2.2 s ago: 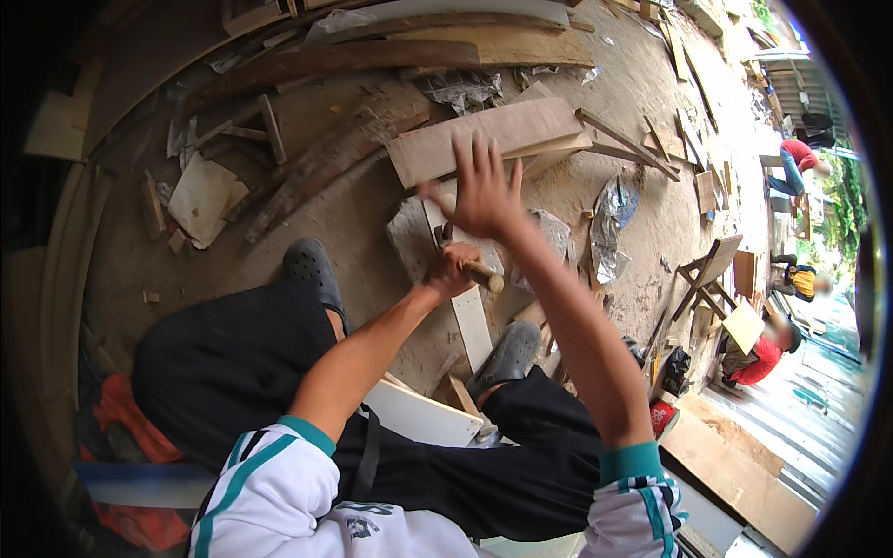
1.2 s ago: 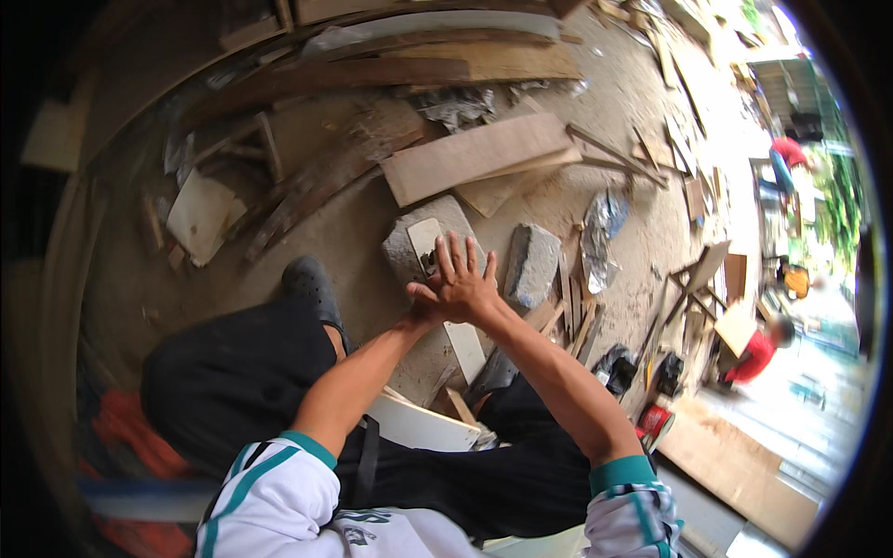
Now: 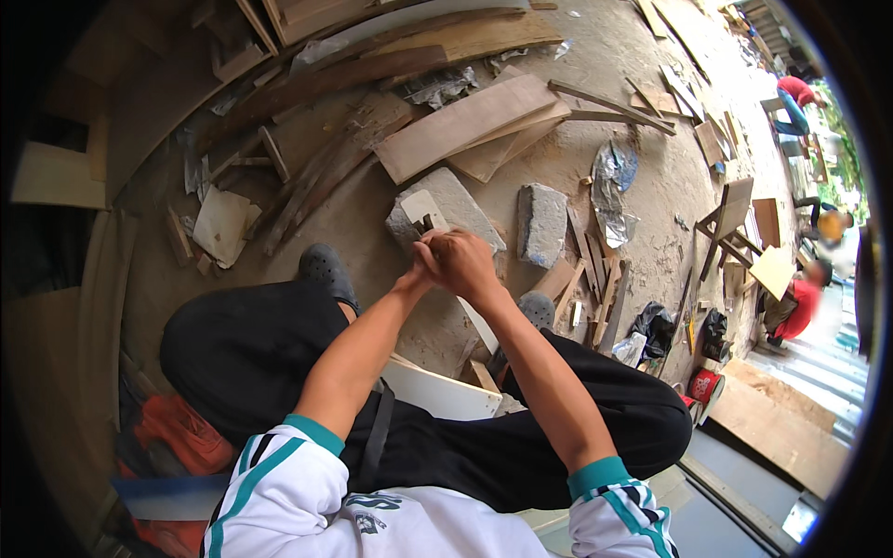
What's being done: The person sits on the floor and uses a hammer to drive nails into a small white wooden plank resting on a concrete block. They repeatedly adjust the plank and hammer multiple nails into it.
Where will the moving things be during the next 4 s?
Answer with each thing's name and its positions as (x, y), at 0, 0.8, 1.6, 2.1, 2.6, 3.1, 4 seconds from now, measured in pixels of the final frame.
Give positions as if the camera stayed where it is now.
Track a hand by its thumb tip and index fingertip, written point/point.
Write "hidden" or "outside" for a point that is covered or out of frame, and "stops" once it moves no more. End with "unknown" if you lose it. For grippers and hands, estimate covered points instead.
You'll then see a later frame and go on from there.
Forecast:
claw hammer with wooden handle: (430, 234) (438, 238) (443, 231) (439, 241) (441, 233) (444, 224) (450, 230)
left hand: (465, 255)/(457, 242) (445, 238)/(463, 251) (454, 227)/(468, 246) (457, 245)/(444, 260) (458, 236)/(468, 245) (456, 212)/(479, 218) (456, 228)/(475, 250)
right hand: (422, 249)/(433, 250) (436, 258)/(448, 276) (444, 251)/(457, 267) (453, 266)/(462, 281) (444, 254)/(453, 252) (455, 216)/(464, 213) (470, 257)/(474, 251)

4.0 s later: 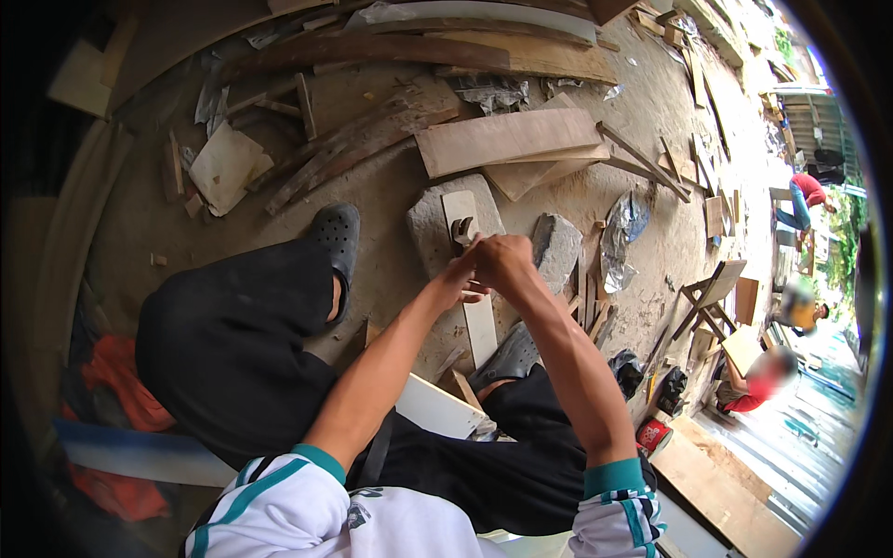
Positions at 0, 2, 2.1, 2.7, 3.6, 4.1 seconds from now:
claw hammer with wooden handle: (470, 240) (483, 286) (483, 285) (480, 291) (475, 253) (497, 260)
narrow white wooden plank: (473, 280) (492, 285) (490, 285) (476, 269) stops
left hand: (478, 239)/(488, 265) (434, 221)/(438, 201) (433, 220)/(437, 200) (437, 202)/(431, 197) (434, 198)/(432, 192) (428, 198)/(423, 190)
right hand: (485, 272)/(489, 267) (486, 314)/(486, 318) (487, 313)/(486, 317) (475, 319)/(477, 326) (479, 260)/(482, 267) (483, 275)/(488, 278)

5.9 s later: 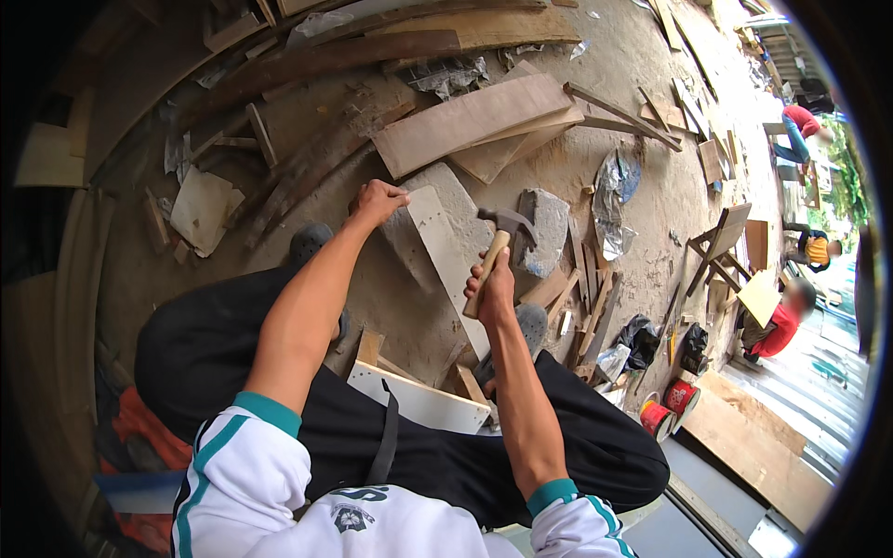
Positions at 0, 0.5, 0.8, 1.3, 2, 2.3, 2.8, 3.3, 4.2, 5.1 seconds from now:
claw hammer with wooden handle: (495, 248) (464, 269) (424, 267) (438, 272) (473, 247) (467, 244) (459, 264) (438, 244) (440, 245) (445, 242)
right hand: (504, 251)/(478, 258) (456, 283)/(463, 274) (438, 290)/(437, 267) (454, 287)/(457, 271) (482, 250)/(460, 258) (474, 255)/(458, 266) (473, 277)/(484, 276) (451, 250)/(458, 242) (456, 262)/(455, 260) (449, 252)/(463, 255)

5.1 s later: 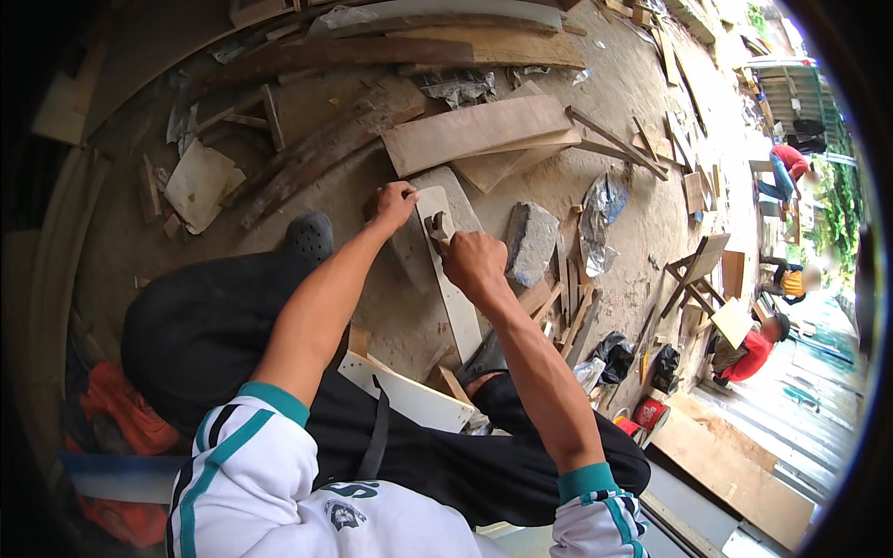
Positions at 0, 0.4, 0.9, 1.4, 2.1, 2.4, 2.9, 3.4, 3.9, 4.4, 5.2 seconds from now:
left hand: (419, 195)/(412, 193) (412, 198)/(405, 193) (409, 198)/(402, 193) (411, 198)/(406, 192) (414, 217)/(413, 202) (458, 273)/(457, 262) (463, 269)/(449, 266) (465, 278)/(466, 257) (458, 278)/(461, 246) (411, 246)/(408, 252) (448, 247)/(462, 265)
right hand: (448, 252)/(460, 256) (443, 253)/(454, 257) (449, 256)/(449, 260) (449, 264)/(449, 270) (454, 264)/(448, 255) (445, 253)/(442, 239) (446, 265)/(456, 277) (416, 246)/(448, 197) (411, 287)/(462, 231) (436, 284)/(436, 281) (441, 278)/(443, 285)

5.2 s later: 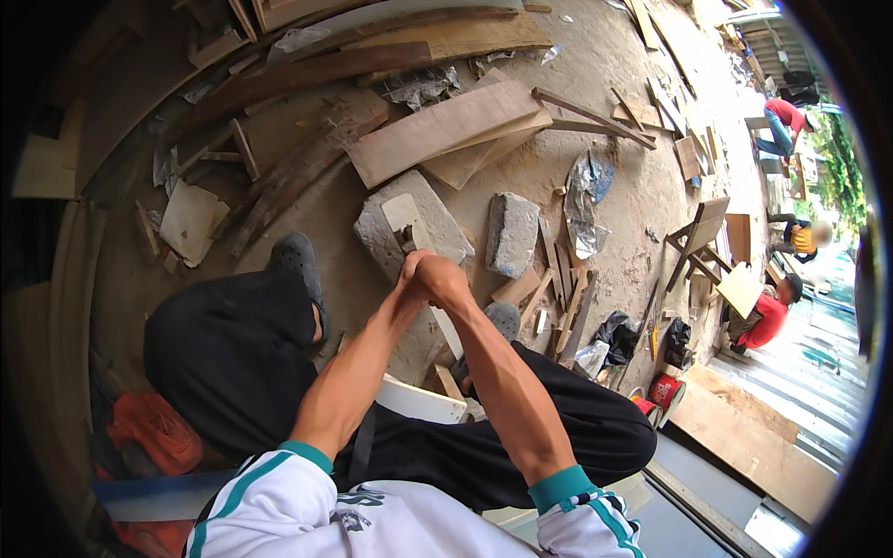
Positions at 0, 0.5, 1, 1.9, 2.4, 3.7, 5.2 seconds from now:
claw hammer with wooden handle: (410, 248) (404, 253) (401, 242) (404, 249) (407, 249) (431, 289) (209, 209)
narrow white wooden plank: (426, 272) (426, 272) (426, 272) (426, 272) (426, 272) (425, 273) (43, 393)
left hand: (428, 250)/(443, 266) (424, 254)/(435, 269) (430, 242)/(448, 254) (413, 243)/(428, 262) (416, 243)/(436, 259) (403, 249)/(399, 256) unknown
right hand: (422, 282)/(425, 288) (413, 284)/(418, 295) (425, 283)/(432, 273) (410, 270)/(407, 260) (417, 271)/(413, 263) (447, 315)/(460, 309) (230, 249)/(255, 243)

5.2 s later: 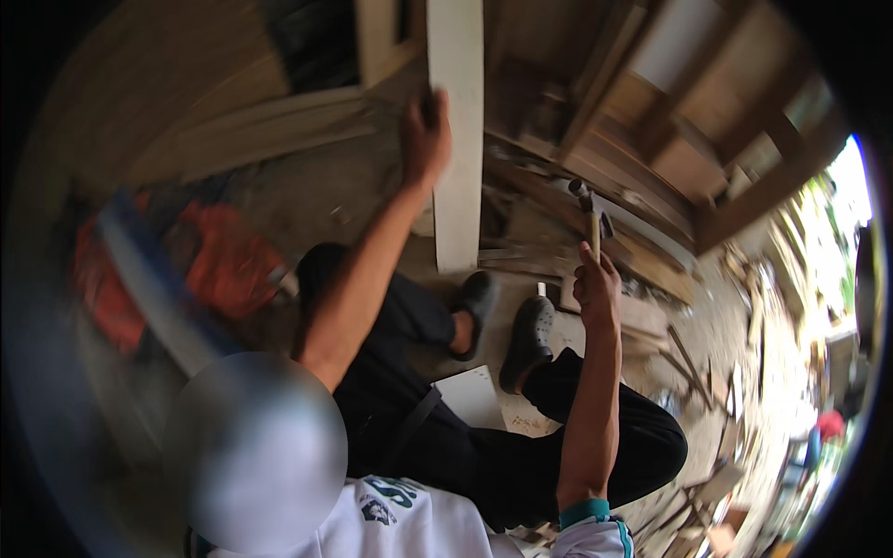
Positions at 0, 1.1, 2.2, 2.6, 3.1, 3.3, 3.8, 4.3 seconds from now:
claw hammer with wooden handle: (593, 226) (255, 346) (580, 288) (581, 406) (553, 426) (537, 431) (544, 459) (547, 456)
narrow white wooden plank: (456, 119) (250, 393) hidden hidden hidden hidden hidden hidden
left hand: (442, 97)/(437, 101) (236, 376)/(222, 371) (552, 254)/(557, 265) (593, 376)/(579, 392) (577, 407)/(562, 394) (554, 422)/(541, 407) (562, 416)/(553, 410) (563, 404)/(554, 398)
right hand: (585, 246)/(585, 257) (266, 364)/(270, 360) (563, 317)/(586, 305) (577, 426)/(589, 424) (553, 434)/(550, 438) (535, 437)/(526, 446) (535, 463)/(529, 463) (556, 456)/(554, 455)

